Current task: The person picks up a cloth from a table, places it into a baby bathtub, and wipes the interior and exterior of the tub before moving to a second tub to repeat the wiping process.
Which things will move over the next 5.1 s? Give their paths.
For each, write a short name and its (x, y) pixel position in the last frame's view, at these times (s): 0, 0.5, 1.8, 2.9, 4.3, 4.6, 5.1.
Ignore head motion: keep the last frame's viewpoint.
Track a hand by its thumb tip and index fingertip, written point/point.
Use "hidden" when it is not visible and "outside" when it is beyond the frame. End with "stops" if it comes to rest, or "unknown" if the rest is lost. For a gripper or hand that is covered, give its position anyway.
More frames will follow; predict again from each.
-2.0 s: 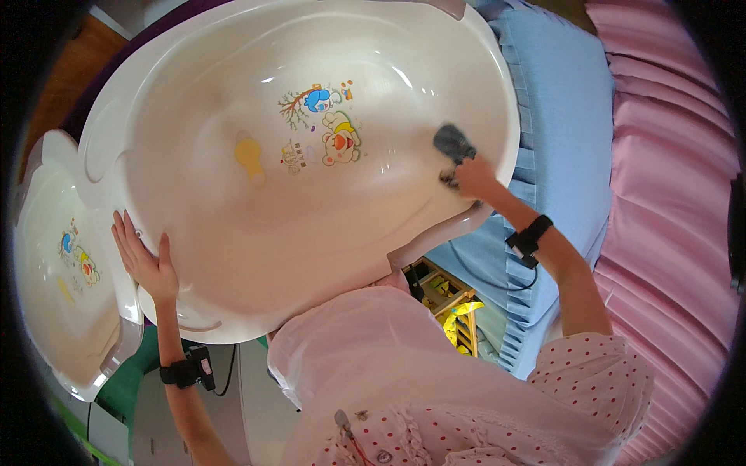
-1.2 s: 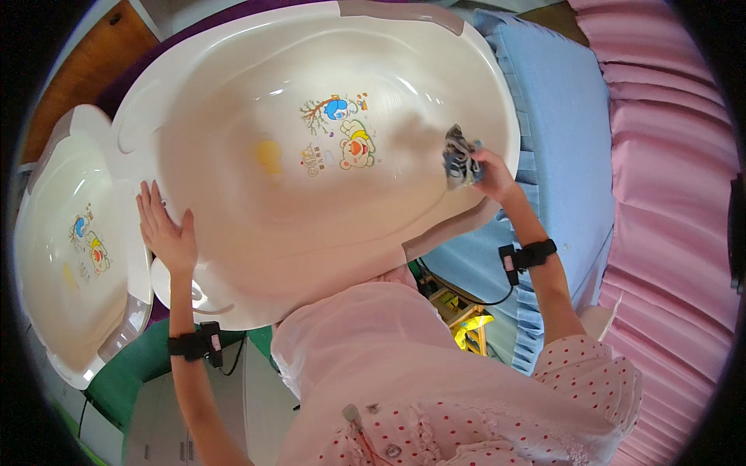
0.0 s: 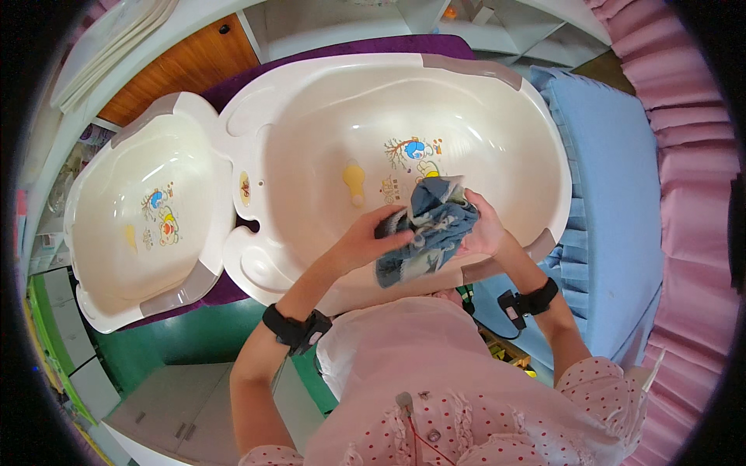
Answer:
gray-green and blue patterned cloth: (428, 228) (381, 194) (429, 224) (415, 217) (393, 214) (393, 211) (386, 194)
left hand: (403, 230)/(403, 218) (283, 188)/(285, 173) (393, 223)/(386, 190) (355, 252)/(347, 250) (316, 221)/(300, 200) (313, 212)/(311, 194) (336, 170)/(325, 153)
right hand: (468, 192)/(439, 204) (458, 203)/(460, 194) (480, 169)/(453, 160) (445, 176)/(442, 170) (464, 196)/(463, 174) (463, 176)/(461, 162) (452, 173)/(452, 160)

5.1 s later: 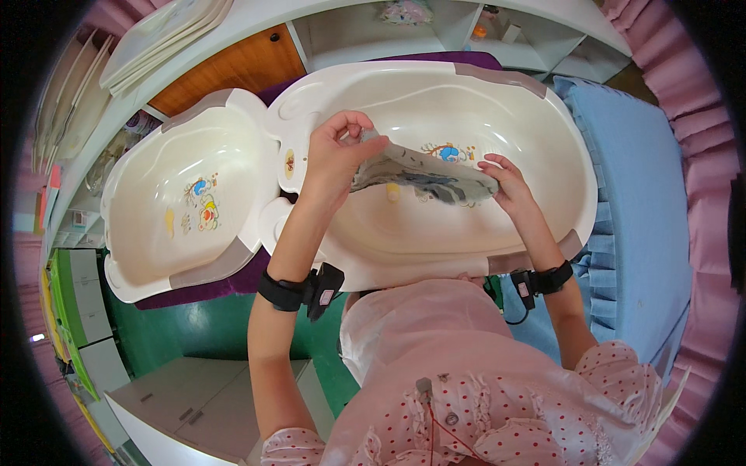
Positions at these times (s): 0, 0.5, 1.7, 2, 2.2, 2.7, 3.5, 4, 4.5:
gray-green and blue patterned cloth: (422, 177) (427, 177) (446, 185) (433, 163) (434, 185) (459, 203) (462, 204) (437, 203) (390, 187)
left hand: (379, 143)/(370, 126) (403, 125)/(390, 105) (364, 174)/(368, 164) (355, 159)/(362, 145) (366, 180)/(369, 177) (471, 277)/(484, 267) (491, 249)/(497, 240) (340, 202)/(334, 169) (316, 205)/(301, 177)
right hand: (483, 169)/(484, 157) (464, 180)/(455, 185) (513, 175)/(511, 171) (528, 154)/(528, 146) (498, 169)/(497, 163) (522, 168)/(518, 164) (493, 209)/(477, 194) (446, 180)/(442, 175) (385, 218)/(375, 199)

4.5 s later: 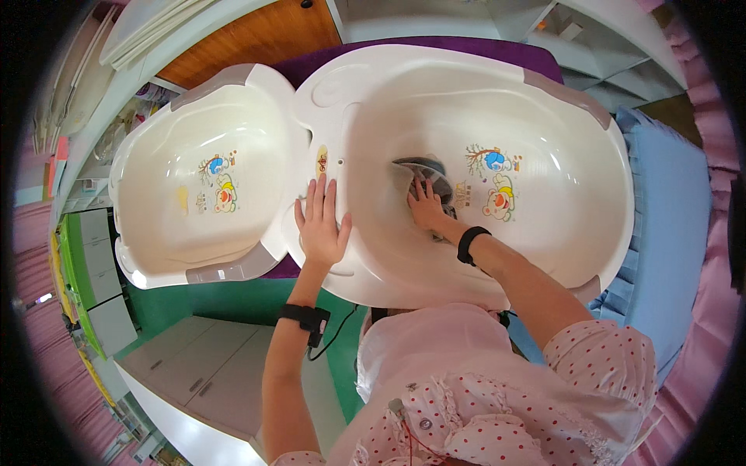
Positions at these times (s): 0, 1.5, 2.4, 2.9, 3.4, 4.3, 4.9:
gray-green and blue patterned cloth: (427, 182) (485, 210) (428, 240) (517, 228) (513, 212) (413, 128) (386, 194)
left hand: (348, 214)/(332, 182) (348, 211)/(331, 180) (348, 206)/(332, 176) (346, 204)/(330, 174) (357, 180)/(334, 139) (356, 157)/(343, 118) (356, 157)/(343, 117)
right hand: (417, 215)/(408, 192) (472, 223)/(468, 206) (432, 255)/(416, 257) (510, 251)/(510, 249) (515, 212)/(514, 201) (377, 138)/(403, 110) (380, 200)/(377, 167)

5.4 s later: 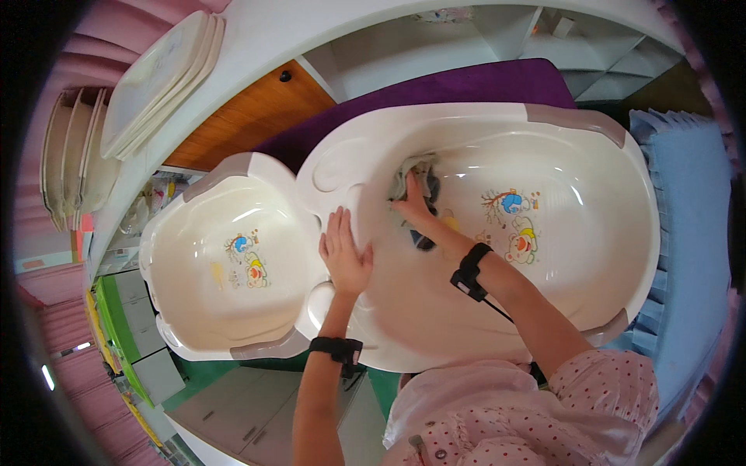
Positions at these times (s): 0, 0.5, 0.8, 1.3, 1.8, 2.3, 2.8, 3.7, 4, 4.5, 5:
gray-green and blue patterned cloth: (417, 192) (413, 266) (458, 207) (427, 216) (477, 283) (446, 179) (449, 292) (533, 281) (653, 311) (602, 338) (592, 347)
right hand: (389, 202)/(405, 167) (406, 273)/(392, 251) (472, 185)/(478, 174) (416, 251)/(405, 222) (477, 283)/(475, 280) (434, 182)/(443, 155) (457, 264)/(443, 262) (543, 280)/(539, 278) (638, 320)/(642, 318) (612, 314)/(609, 308) (608, 319)/(610, 314)

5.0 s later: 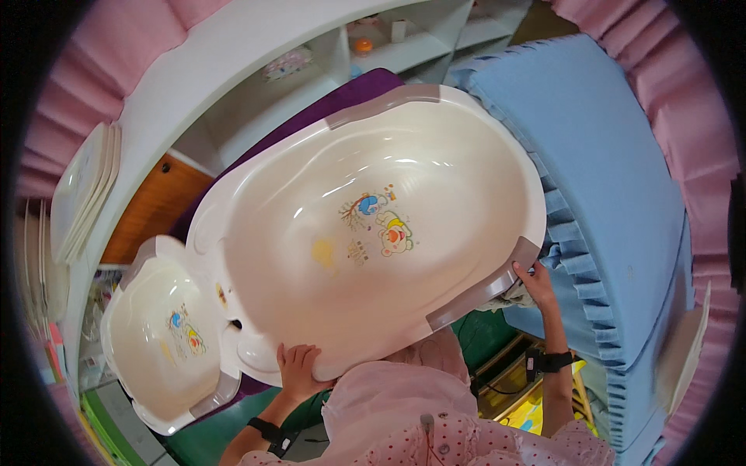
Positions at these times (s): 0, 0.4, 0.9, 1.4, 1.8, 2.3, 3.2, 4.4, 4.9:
gray-green and blue patterned cloth: (513, 298) (513, 297) (526, 262) (348, 190) (331, 180) (319, 271) (368, 194) (297, 360) outside
white baby bathtub with cartoon print: (364, 233) (354, 238) (348, 225) (338, 227) (329, 226) (338, 218) (332, 219) (317, 222) (317, 222)
left hand: (336, 381)/(317, 356) (332, 391)/(315, 367) (332, 366)/(317, 338) (327, 366)/(317, 337) (330, 371)/(320, 340) (328, 370)/(319, 341) (327, 369)/(316, 341) (326, 349)/(302, 330) outside/(260, 465)
right hand: (512, 264)/(518, 259) (506, 269)/(510, 262) (514, 237)/(520, 227) (388, 220)/(361, 190) (339, 212)/(317, 201) (348, 255)/(340, 266) (399, 191)/(377, 192) (326, 372)/(292, 325) outside/(266, 457)

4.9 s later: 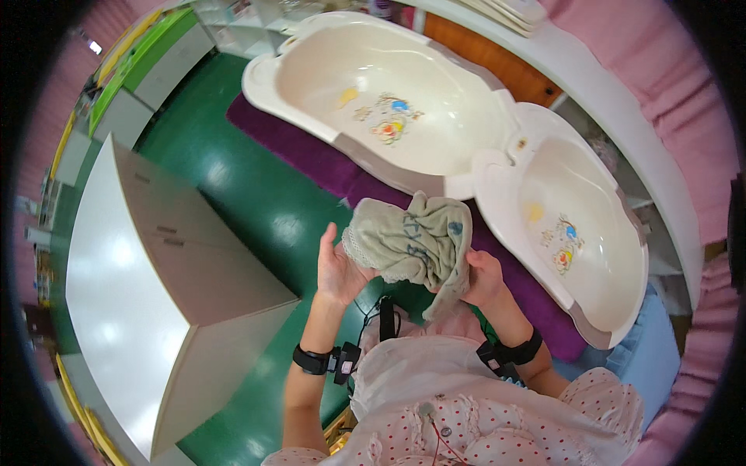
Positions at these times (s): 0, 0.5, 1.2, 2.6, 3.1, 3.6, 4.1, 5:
gray-green and blue patterned cloth: (414, 245) (311, 219) (362, 90) (369, 90) (412, 137) (373, 104) (377, 108) (355, 94)
left hand: (350, 228)/(381, 222) (293, 217)/(286, 212) (267, 87)/(269, 81) (300, 63)/(311, 52) stops
right hand: (461, 254)/(430, 232) (321, 227)/(332, 201) (365, 88)/(378, 88) (354, 99)/(353, 83) (409, 137)/(409, 128) (369, 104)/(365, 98) (374, 104)/(373, 100) (348, 98)/(356, 88)

